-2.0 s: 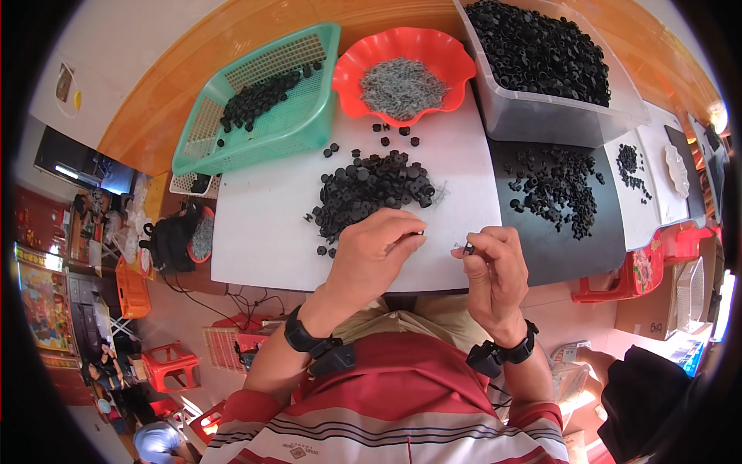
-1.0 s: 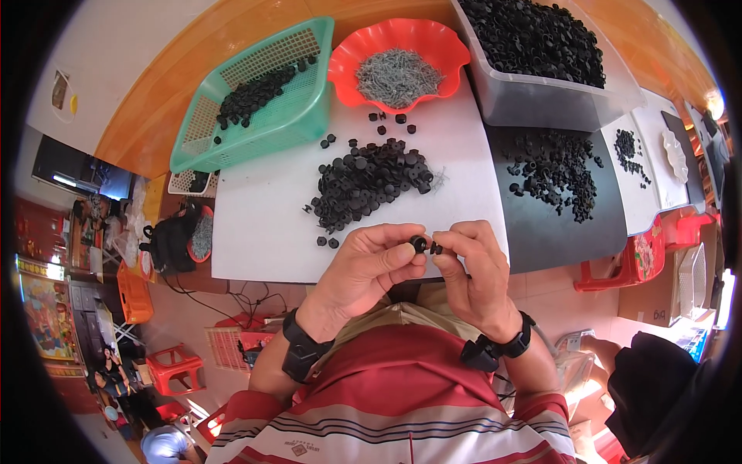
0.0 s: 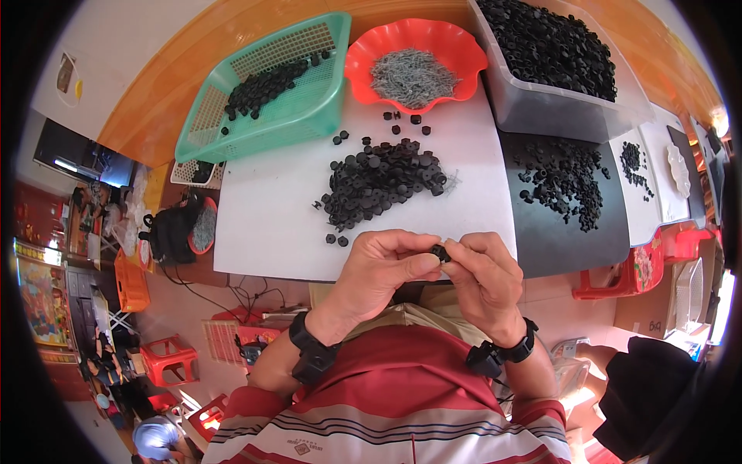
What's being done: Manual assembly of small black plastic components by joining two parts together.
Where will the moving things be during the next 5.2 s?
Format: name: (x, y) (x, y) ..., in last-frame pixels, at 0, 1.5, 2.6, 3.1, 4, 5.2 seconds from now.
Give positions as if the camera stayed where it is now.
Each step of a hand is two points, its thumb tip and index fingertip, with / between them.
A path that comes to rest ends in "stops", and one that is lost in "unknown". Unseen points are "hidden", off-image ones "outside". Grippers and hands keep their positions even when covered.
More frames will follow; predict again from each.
left hand: (427, 259)/(437, 239) (431, 265)/(445, 251) (373, 214)/(370, 196) (417, 266)/(425, 250) (427, 266)/(434, 255) (432, 229)/(442, 219)
right hand: (442, 264)/(447, 240) (433, 270)/(438, 257) (444, 209)/(450, 198) (439, 258)/(436, 241) (481, 184)/(481, 181) (462, 224)/(464, 222)

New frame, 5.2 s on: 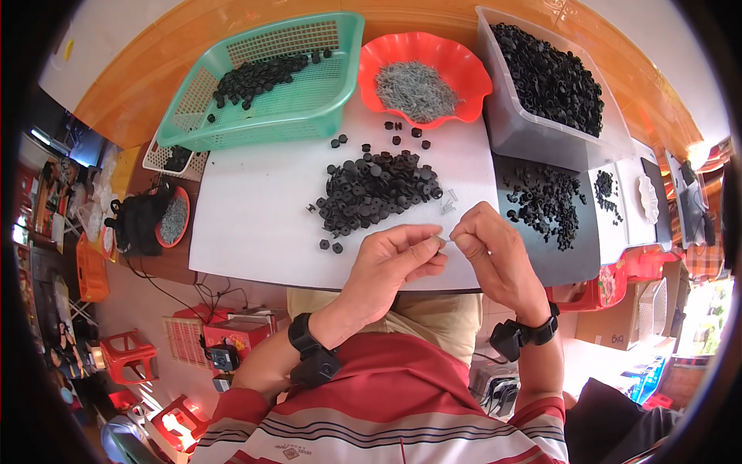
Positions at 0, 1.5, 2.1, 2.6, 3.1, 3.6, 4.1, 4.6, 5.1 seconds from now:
thin metal pin: (446, 241) (459, 236) (463, 237) (463, 239) hidden hidden hidden hidden hidden
left hand: (429, 242)/(438, 231) (447, 243)/(446, 237) (455, 239)/(453, 239) (455, 245)/(454, 235) (458, 248)/(457, 249) (445, 244)/(448, 241) (443, 246)/(452, 246) (435, 242)/(445, 237) (429, 246)/(446, 236)
right hand: (459, 238)/(462, 237) (471, 246)/(474, 236) (474, 245)/(475, 235) (468, 246)/(468, 249) (478, 240)/(476, 225) (467, 244)/(460, 223) (458, 255)/(457, 244) (468, 252)/(459, 232) (456, 257)/(457, 244)

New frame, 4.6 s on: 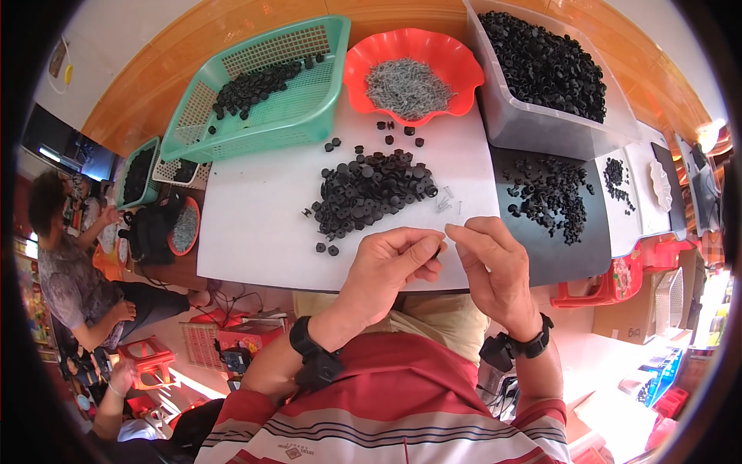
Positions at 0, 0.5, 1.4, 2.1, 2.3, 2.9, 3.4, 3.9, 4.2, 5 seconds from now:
black round plastic cap: (439, 248) (438, 251) (437, 258) (409, 245) stops
small black plastic disc: (333, 249) (333, 249) (333, 249) (333, 249) (333, 249) hidden hidden (342, 247) (353, 258) (375, 271)
thin metal pin: hidden hidden hidden (452, 252) (450, 253) (434, 258) (416, 262) hidden hidden hidden
left hand: (429, 242)/(442, 236) (422, 246)/(441, 235) (420, 250)/(435, 242) (403, 262)/(413, 248) (386, 268)/(391, 256) (335, 256)/(333, 249) (343, 252)/(340, 243) (342, 255)/(331, 248) (356, 269)/(342, 255) (377, 282)/(365, 265)
right hand: (464, 251)/(452, 231) (451, 256)/(450, 244) (448, 265)/(449, 252) (453, 263)/(458, 252) (453, 263)/(458, 252) (435, 271)/(441, 257) (418, 274)/(421, 261) (394, 273)/(394, 259) (376, 277)/(372, 263) (389, 285)/(388, 275)

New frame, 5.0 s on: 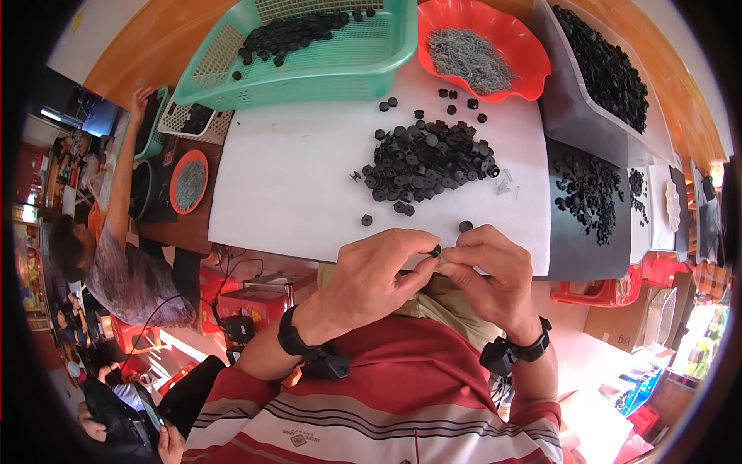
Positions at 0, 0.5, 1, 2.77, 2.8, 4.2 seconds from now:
small black plastic disc: (435, 251) (456, 257) hidden (467, 260) (467, 260) (515, 247)
left hand: (432, 262)/(427, 243) (446, 264)/(450, 253) (445, 271)/(454, 265) (451, 251)/(465, 242) (451, 251)/(465, 243) (461, 240)/(464, 226)
right hand: (445, 266)/(447, 256) (463, 272)/(467, 266) (465, 278)/(471, 277) (460, 273)/(475, 252) (460, 272)/(476, 253) (507, 254)/(520, 239)

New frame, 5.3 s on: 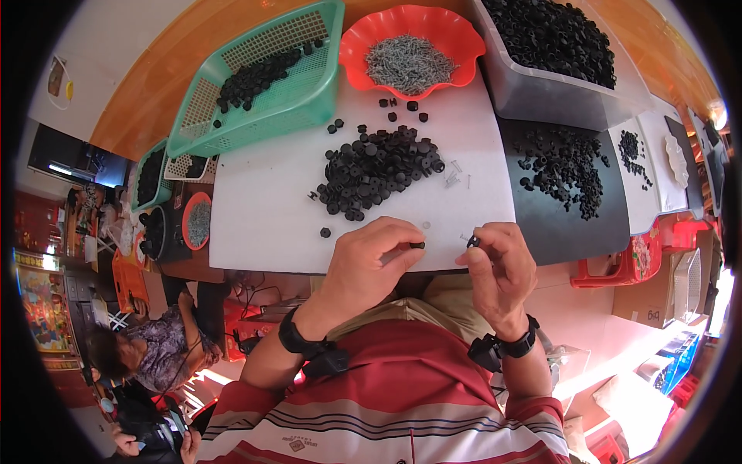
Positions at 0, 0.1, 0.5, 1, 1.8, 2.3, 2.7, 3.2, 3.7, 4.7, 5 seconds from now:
black round plastic cap: (417, 245) (416, 243) (409, 239) (410, 237) (420, 242) (425, 246) (427, 247) (429, 252) (432, 257) (416, 269) (406, 266)
small black plastic disc: (473, 242) (471, 244) (450, 250) (436, 247) (428, 247) (433, 252) (433, 253) hidden hidden hidden hidden
thin metal pin: (464, 238) (461, 239) (440, 247) (427, 245) hidden hidden hidden hidden hidden hidden hidden
left hand: (416, 256)/(418, 241) (415, 255)/(418, 238) (396, 239)/(405, 226) (389, 231)/(405, 222) (401, 238)/(417, 227) (406, 244)/(421, 235) (408, 246)/(423, 240) (416, 255)/(427, 247) (422, 260)/(432, 254) (412, 276)/(412, 266) (402, 278)/(402, 266)
right hand: (465, 250)/(476, 233) (462, 253)/(473, 234) (442, 260)/(453, 240) (430, 257)/(440, 236) (421, 256)/(428, 234) (424, 261)/(434, 238) (425, 260)/(434, 237) (425, 264)/(434, 242) (425, 267)/(436, 255) (464, 219)/(465, 195) (479, 182)/(479, 172)

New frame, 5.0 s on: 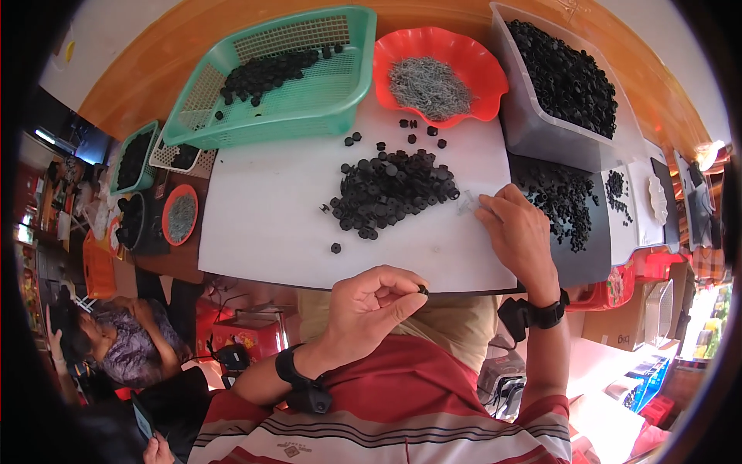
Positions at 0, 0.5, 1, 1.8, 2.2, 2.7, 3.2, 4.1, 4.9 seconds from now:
small black plastic wheel: (336, 247) (336, 247) (336, 247) (381, 275) (399, 290) (403, 299) (407, 300) hidden hidden
left hand: (416, 301)/(416, 289) (340, 215)/(335, 204) (320, 209)/(313, 192) (385, 287)/(383, 262) (402, 303)/(401, 263) (407, 311)/(407, 275) (409, 312)/(411, 283) (413, 284)/(423, 264) (440, 266)/(445, 251)
right hand: (486, 213)/(486, 203) (493, 228)/(497, 224) (491, 236)/(497, 230) (414, 282)/(417, 273) (410, 289)/(407, 281) (418, 295)/(414, 287) (422, 305)/(414, 292) (417, 290)/(428, 270) (443, 268)/(457, 251)

